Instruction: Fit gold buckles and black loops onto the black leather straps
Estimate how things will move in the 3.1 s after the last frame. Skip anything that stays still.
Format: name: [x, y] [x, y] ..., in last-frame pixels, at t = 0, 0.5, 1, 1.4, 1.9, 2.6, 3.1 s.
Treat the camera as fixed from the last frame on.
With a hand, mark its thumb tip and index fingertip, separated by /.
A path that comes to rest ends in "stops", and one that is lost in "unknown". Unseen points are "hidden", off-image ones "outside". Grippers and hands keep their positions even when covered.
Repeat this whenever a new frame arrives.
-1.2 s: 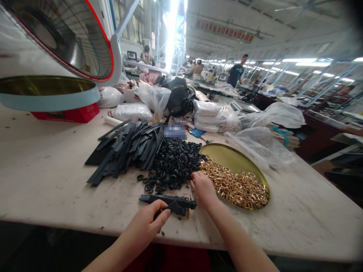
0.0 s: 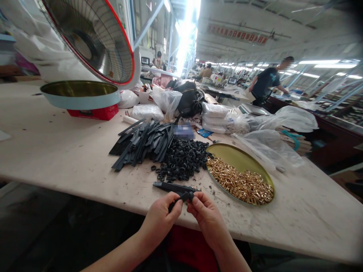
black leather strap: [180, 199] [180, 201] [179, 206] [175, 218] [179, 215] [184, 219] [182, 234]
gold buckle: hidden hidden [175, 202] [182, 215] [200, 207] [198, 216] [198, 231]
small black loop: [191, 196] [185, 200] [183, 208] [181, 224] [187, 213] hidden hidden
left hand: [181, 201]/[184, 207] [184, 202]/[186, 209] [177, 210]/[181, 200] [179, 219]/[174, 213] [185, 226]/[185, 219] [185, 223]/[186, 223] [185, 241]/[180, 252]
right hand: [193, 198]/[192, 198] [189, 198]/[186, 198] [192, 203]/[184, 209] [181, 227]/[180, 223] [190, 208]/[192, 203] [189, 218]/[187, 215] [189, 233]/[186, 229]

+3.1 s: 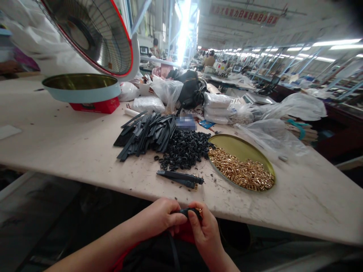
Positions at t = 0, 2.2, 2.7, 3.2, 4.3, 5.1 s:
black leather strap: hidden hidden [146, 159] [190, 183] [187, 172] [183, 174]
left hand: [186, 219]/[182, 228] [133, 122]/[132, 120] [156, 145]/[162, 151] [201, 177]/[205, 171] [194, 172]/[193, 178] [194, 164]/[195, 173]

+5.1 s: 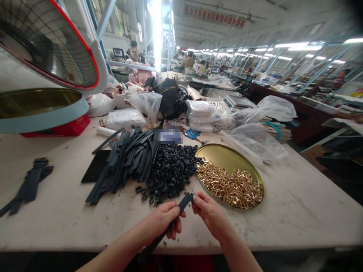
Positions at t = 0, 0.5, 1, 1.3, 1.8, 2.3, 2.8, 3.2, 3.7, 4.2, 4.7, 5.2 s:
black leather strap: [171, 221] [181, 230] [179, 231] [183, 223] [182, 219] [178, 209] [171, 205] [172, 216] [176, 214] [178, 231] [181, 238] [179, 235]
gold buckle: hidden hidden hidden hidden hidden hidden [190, 196] [182, 214] [187, 217] [188, 226] [189, 230] [184, 231]
small black loop: [192, 197] [198, 216] [194, 218] [187, 220] hidden hidden hidden hidden hidden hidden hidden hidden
left hand: [183, 207]/[185, 216] [187, 229]/[189, 238] [183, 231]/[184, 242] [183, 224]/[184, 234] [185, 220]/[185, 217] [180, 210]/[180, 218] [179, 208]/[177, 207] [179, 219]/[177, 223] [181, 218]/[181, 226] [177, 235]/[177, 244] [179, 240]/[177, 250] [183, 238]/[182, 248]
right hand: [194, 197]/[194, 202] [200, 219]/[202, 222] [194, 219]/[195, 215] [189, 217]/[188, 209] [186, 221]/[192, 200] [210, 176]/[207, 180] [194, 195]/[193, 201] [181, 217]/[182, 220] [188, 217]/[190, 213] [190, 226]/[191, 218] [191, 226]/[190, 218] [187, 225]/[186, 227]

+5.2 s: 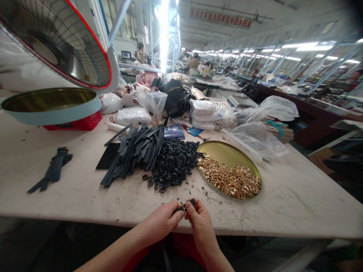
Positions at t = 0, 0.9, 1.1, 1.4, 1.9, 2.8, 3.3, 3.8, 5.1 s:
black leather strap: [180, 210] [179, 214] [179, 213] [177, 215] [175, 203] [173, 198] [175, 206] [175, 203] [178, 221]
gold buckle: [184, 207] [177, 213] [177, 212] [177, 213] hidden hidden hidden [179, 199] [192, 216]
small black loop: hidden hidden hidden hidden hidden [184, 194] [183, 203] [183, 205] hidden
left hand: [183, 212]/[182, 220] [184, 218]/[180, 225] [183, 214]/[180, 222] [180, 217]/[174, 226] [179, 204]/[180, 206] [177, 197]/[177, 203] [180, 208]/[184, 208] [179, 203]/[177, 201] [179, 226]/[184, 222]
right hand: [187, 203]/[186, 206] [186, 210]/[182, 216] [186, 208]/[182, 215] [183, 217]/[183, 219] [192, 180]/[187, 187] [184, 197]/[185, 198] [185, 201]/[185, 199] [185, 199]/[182, 200] [182, 216]/[182, 220]

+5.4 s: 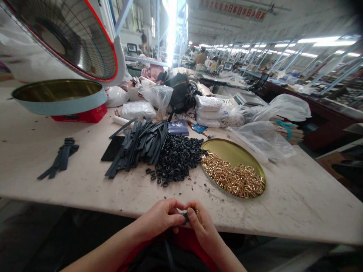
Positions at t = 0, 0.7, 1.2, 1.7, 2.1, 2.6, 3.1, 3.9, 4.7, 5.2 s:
black leather strap: [183, 217] [175, 223] [175, 196] [177, 199] [180, 195] stops
black leather strap: hidden hidden hidden [126, 150] [154, 220] [162, 207] [179, 189] [181, 197] [183, 187] [173, 202]
gold buckle: [196, 212] [188, 212] hidden hidden hidden hidden hidden hidden [196, 195] [196, 195]
small black loop: hidden hidden hidden hidden [187, 172] [193, 181] [190, 182] [185, 197] hidden hidden
left hand: [184, 219]/[187, 217] [183, 223]/[182, 237] [151, 152]/[149, 152] [138, 148]/[135, 145] [169, 201]/[172, 183] [177, 191]/[178, 182] [182, 188]/[180, 193] [185, 200]/[187, 193] [185, 188]/[182, 197] [191, 188]/[186, 195]
right hand: [189, 210]/[184, 212] [184, 215]/[177, 209] [191, 189]/[190, 189] [198, 187]/[196, 186] [188, 173]/[188, 172] [193, 181]/[190, 175] [194, 179]/[191, 180] [190, 193]/[194, 183] [213, 167]/[210, 170] [192, 192]/[188, 195]

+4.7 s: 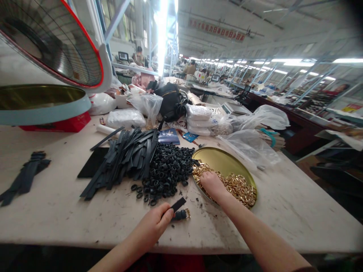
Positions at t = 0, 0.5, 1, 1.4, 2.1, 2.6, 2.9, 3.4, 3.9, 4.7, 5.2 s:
black leather strap: [172, 209] [160, 232] [163, 217] [165, 215] [166, 225] [170, 237] [170, 230] [170, 226] [166, 211] [171, 200] [175, 200]
gold buckle: hidden hidden [173, 222] [171, 223] [179, 216] [168, 236] [169, 228] [168, 225] hidden hidden hidden
small black loop: hidden hidden hidden hidden hidden hidden hidden hidden [185, 183] [180, 193] [183, 197]
left hand: [174, 210]/[171, 221] [181, 213]/[175, 221] [169, 227]/[171, 227] [167, 225]/[169, 227] [165, 231]/[165, 241] [172, 241]/[172, 253] [171, 229]/[167, 244] [171, 227]/[167, 238] [170, 212]/[170, 219] [173, 204]/[176, 208] [176, 204]/[175, 210]
right hand: [204, 180]/[201, 183] [182, 216]/[178, 218] [182, 228]/[176, 209] [176, 221]/[173, 201] [181, 218]/[182, 210] [178, 229]/[172, 237] [176, 227]/[174, 230] [171, 227]/[173, 229] [188, 186]/[185, 184] [182, 198]/[183, 203] [184, 201]/[181, 203]

